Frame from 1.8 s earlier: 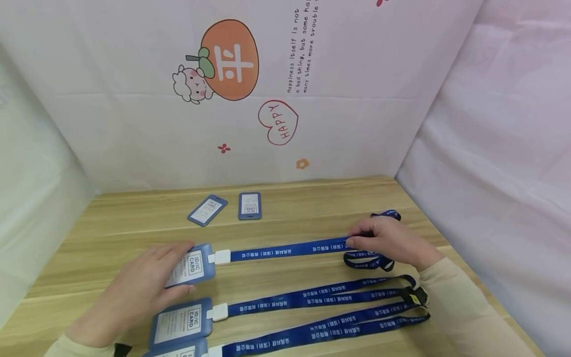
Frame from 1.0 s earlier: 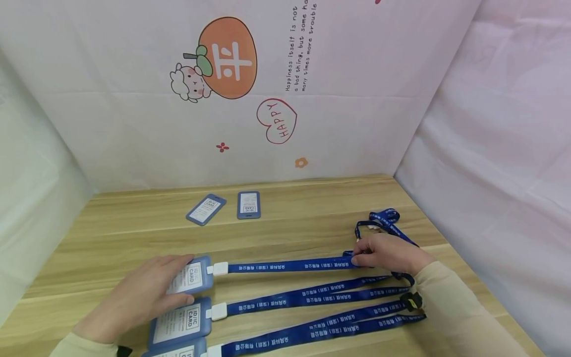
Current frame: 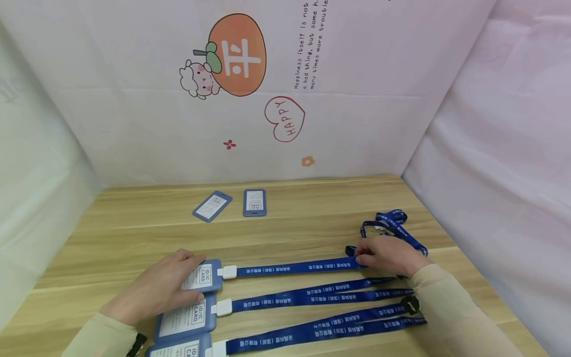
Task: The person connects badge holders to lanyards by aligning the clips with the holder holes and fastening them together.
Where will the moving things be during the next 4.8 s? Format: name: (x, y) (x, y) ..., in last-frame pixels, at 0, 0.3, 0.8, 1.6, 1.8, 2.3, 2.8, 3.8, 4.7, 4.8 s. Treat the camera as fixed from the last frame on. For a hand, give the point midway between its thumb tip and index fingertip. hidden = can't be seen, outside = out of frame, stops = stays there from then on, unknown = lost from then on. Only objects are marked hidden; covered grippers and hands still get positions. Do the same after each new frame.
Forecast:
right hand: (362, 261) (359, 261) (359, 261) (359, 261) (359, 261) (365, 258) (373, 253) (383, 249) (397, 234) (396, 235)

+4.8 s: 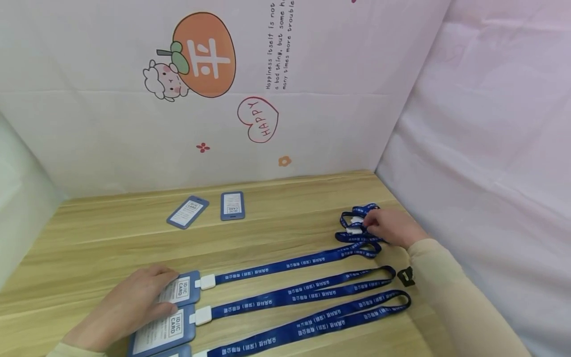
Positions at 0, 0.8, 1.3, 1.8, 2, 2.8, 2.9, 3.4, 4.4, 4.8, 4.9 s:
blue lanyard with white clip: (354, 228) (354, 228) (353, 227) (354, 228) (353, 228) (381, 210) (386, 207) (372, 195) (345, 198) (338, 209) (336, 212)
right hand: (371, 228) (362, 226) (358, 221) (357, 220) (358, 217) (374, 170) (377, 164) (384, 136) (357, 153) (335, 176) (330, 180)

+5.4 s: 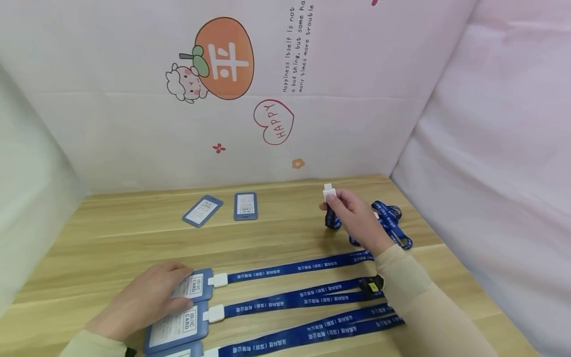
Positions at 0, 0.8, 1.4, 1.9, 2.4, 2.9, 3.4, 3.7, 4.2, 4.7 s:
blue lanyard with white clip: (334, 219) (356, 223) (351, 229) stops
blue badge holder: (203, 210) (203, 210) (203, 210) (203, 210) (204, 211) (203, 213) (205, 221) (205, 221) (206, 225) (208, 226)
left hand: (199, 289) (203, 281) (206, 275) (207, 234) (211, 216) (212, 229) (207, 229) stops
right hand: (331, 198) (321, 213) (304, 234) (304, 239) (304, 241) stops

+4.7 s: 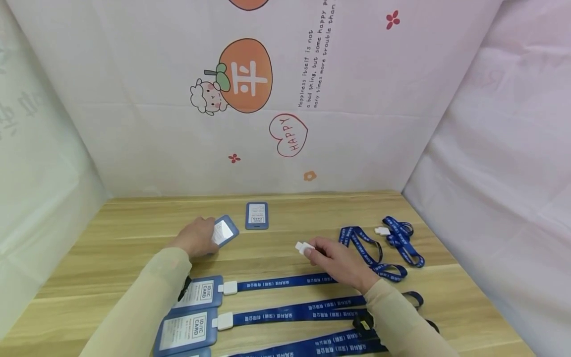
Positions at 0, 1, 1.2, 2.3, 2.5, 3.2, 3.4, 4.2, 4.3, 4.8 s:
blue badge holder: (220, 232) (228, 238) (235, 240) (252, 251) (253, 254) (256, 257) (258, 257) (259, 261) stops
left hand: (220, 237) (237, 236) (245, 237) (263, 250) (264, 252) (266, 255) (267, 256) (269, 259) stops
right hand: (313, 255) (310, 254) (310, 253) (300, 250) (297, 252) (294, 254) (294, 255) (294, 259) stops

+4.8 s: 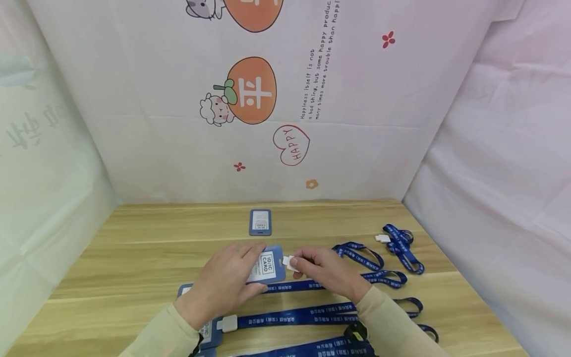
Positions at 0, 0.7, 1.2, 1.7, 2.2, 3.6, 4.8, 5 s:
blue lanyard with white clip: (361, 257) (361, 257) (361, 258) (360, 258) (360, 257) (363, 258) (332, 255) (330, 250)
blue badge holder: (263, 266) (263, 268) (264, 270) (265, 272) (265, 275) (265, 270) (240, 252) (237, 251)
left hand: (274, 265) (273, 269) (274, 270) (276, 273) (276, 275) (275, 270) (251, 253) (247, 252)
right hand: (296, 264) (296, 267) (296, 269) (295, 271) (295, 275) (296, 267) (321, 246) (325, 243)

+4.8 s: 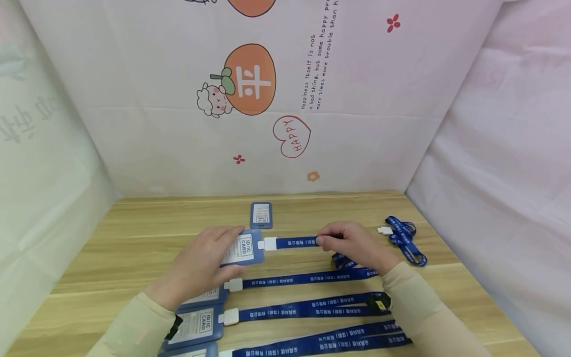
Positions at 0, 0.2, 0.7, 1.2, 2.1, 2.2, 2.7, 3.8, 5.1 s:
blue lanyard with white clip: (335, 250) (333, 245) (330, 233) (332, 230) (328, 236) (328, 236) (322, 241) (319, 250) (318, 255)
blue badge holder: (241, 248) (237, 247) (229, 245) (221, 243) (209, 249) (209, 250) (206, 253) (209, 259) (210, 262)
left hand: (251, 248) (248, 247) (239, 245) (231, 244) (218, 248) (217, 249) (216, 252) (220, 259) (219, 263)
right hand: (323, 241) (327, 238) (339, 229) (348, 225) (364, 230) (364, 230) (368, 233) (363, 242) (359, 246)

